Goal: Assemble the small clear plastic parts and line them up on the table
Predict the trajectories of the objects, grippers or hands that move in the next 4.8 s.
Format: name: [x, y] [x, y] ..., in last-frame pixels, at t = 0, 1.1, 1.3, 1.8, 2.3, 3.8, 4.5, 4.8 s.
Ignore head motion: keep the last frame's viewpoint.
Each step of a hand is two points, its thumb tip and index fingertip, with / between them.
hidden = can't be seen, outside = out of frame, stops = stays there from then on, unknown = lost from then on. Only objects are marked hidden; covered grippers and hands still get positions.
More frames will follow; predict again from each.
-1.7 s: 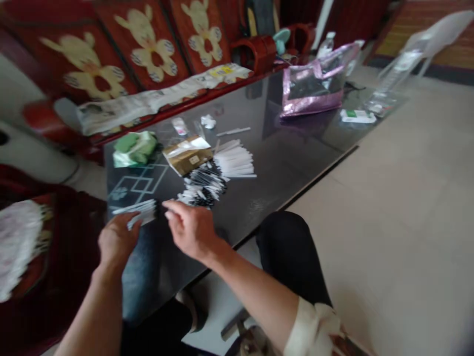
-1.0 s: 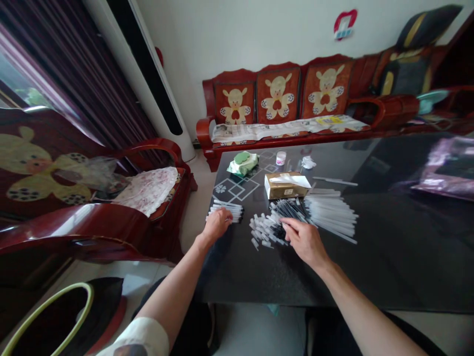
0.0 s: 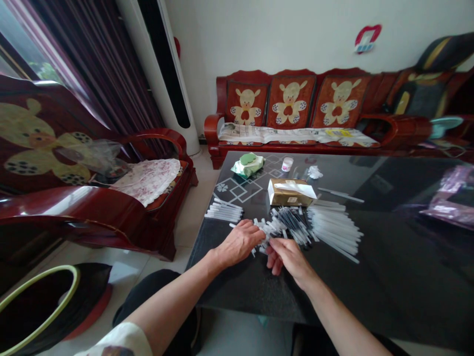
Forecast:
translucent pen barrel: [236, 226] [242, 218] stops
thin black pen refill: [270, 242] [262, 237] stops
left hand: [263, 241]/[262, 243] [248, 215]/[252, 223] stops

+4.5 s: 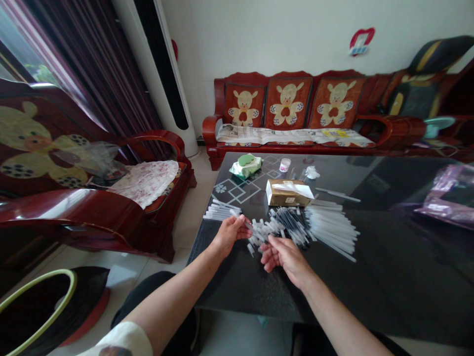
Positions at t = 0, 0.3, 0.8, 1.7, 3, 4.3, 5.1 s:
translucent pen barrel: [240, 219] [240, 218] [234, 215] [242, 220] [272, 248] [262, 239] [261, 239]
left hand: [247, 215]/[249, 224] [246, 214]/[248, 222] [239, 210]/[241, 217] [247, 216]/[250, 224] [259, 228]/[262, 228] [253, 224]/[247, 241] [254, 224]/[245, 239]
right hand: [268, 236]/[263, 249] [266, 239]/[264, 250] [284, 231]/[283, 236] [268, 242]/[267, 253] [268, 242]/[265, 253] [265, 242]/[267, 254] [266, 241]/[267, 256]

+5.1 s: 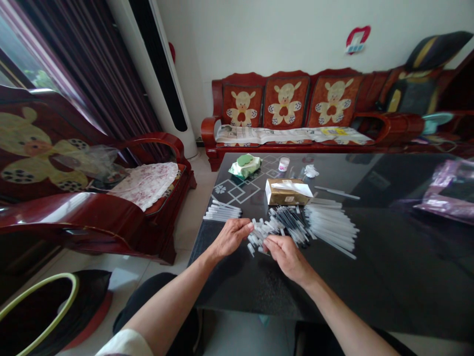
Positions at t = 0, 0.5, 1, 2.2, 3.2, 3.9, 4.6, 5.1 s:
translucent pen barrel: [261, 238] [261, 239] [263, 242] [336, 224] [331, 221] [327, 219] hidden hidden
small clear pen cap: hidden hidden hidden [252, 230] [252, 232] [253, 233] [257, 240] hidden
left hand: [254, 223]/[245, 239] [253, 222]/[249, 237] [254, 226]/[250, 241] [257, 232]/[255, 234] [256, 237]/[255, 237] [255, 239]/[255, 238] [255, 244]/[261, 241] [250, 232]/[258, 226]
right hand: [266, 240]/[267, 255] [266, 241]/[267, 255] [265, 240]/[265, 257] [338, 220]/[335, 218] [335, 222]/[329, 219] [331, 221]/[325, 217] [287, 233]/[282, 229] [284, 236]/[278, 231]

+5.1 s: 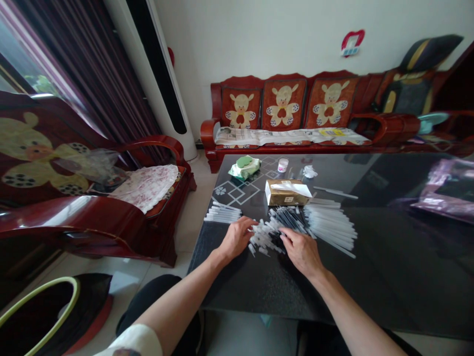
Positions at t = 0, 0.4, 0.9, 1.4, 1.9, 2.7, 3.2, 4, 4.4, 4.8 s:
translucent pen barrel: hidden hidden [224, 228] [237, 228] [249, 224] [247, 223] [234, 214] [239, 220] [247, 224] [234, 213]
thin black pen refill: [281, 231] [280, 232] [278, 233] [270, 241] [270, 239] [267, 242] [273, 244] [281, 233] [267, 240] [260, 234]
left hand: [251, 233]/[259, 226] [229, 226]/[232, 223] [239, 228]/[240, 228] [261, 240]/[265, 241] [254, 222]/[257, 224] [255, 223]/[257, 230] [243, 213]/[246, 221] [250, 219]/[253, 226] [255, 224]/[257, 228] [245, 216]/[247, 219]
right hand: [284, 236]/[278, 231] [283, 236]/[277, 231] [281, 236]/[276, 233] [268, 239]/[268, 251] [274, 236]/[270, 246] [269, 241]/[266, 253] [270, 243]/[271, 250] [282, 233]/[281, 243] [269, 241]/[268, 252] [272, 244]/[273, 247]

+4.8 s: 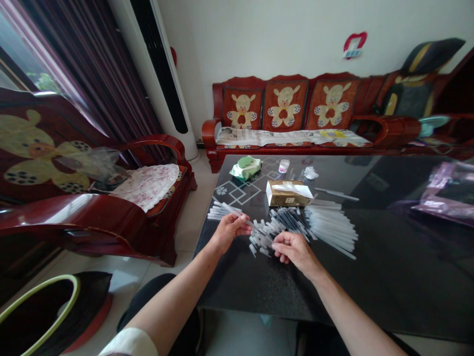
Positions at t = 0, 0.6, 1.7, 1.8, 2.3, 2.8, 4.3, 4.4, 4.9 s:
translucent pen barrel: [236, 214] [231, 210] [274, 253] [277, 256] [268, 245] [270, 245] [267, 243] [268, 243] [285, 234]
left hand: [247, 216]/[248, 219] [238, 209]/[238, 213] [259, 226]/[258, 229] [263, 231]/[262, 232] [262, 231]/[258, 236] [262, 232]/[263, 234] [259, 229]/[260, 234] [258, 226]/[259, 234] [247, 216]/[246, 221]
right hand: [273, 244]/[274, 247] [303, 233]/[304, 238] [269, 244]/[265, 253] [268, 244]/[264, 253] [268, 244]/[276, 260] [271, 242]/[268, 254] [269, 241]/[267, 254] [269, 241]/[267, 255] [285, 231]/[281, 241]

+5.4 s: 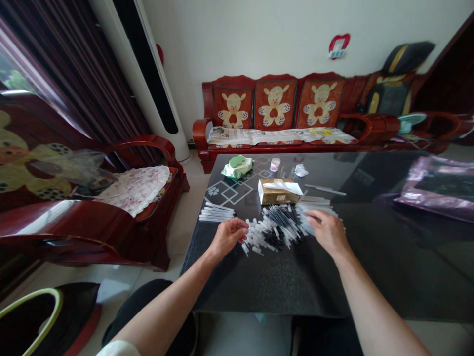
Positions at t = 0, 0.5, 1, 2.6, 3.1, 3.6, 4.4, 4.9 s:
small clear pen cap: [245, 228] [246, 229] [245, 230] [260, 242] [255, 237] hidden hidden hidden
left hand: [250, 230]/[248, 228] [249, 232]/[248, 230] [249, 232]/[247, 230] [257, 245]/[259, 241] [255, 244]/[257, 239] [250, 248]/[253, 241] [228, 228]/[230, 223] [226, 226]/[228, 226]
right hand: [308, 218]/[304, 216] [320, 218]/[316, 214] [321, 218]/[316, 213] [266, 242]/[263, 246] [278, 239]/[278, 244] [285, 243]/[286, 249] [281, 235]/[284, 239] [280, 234]/[281, 239]

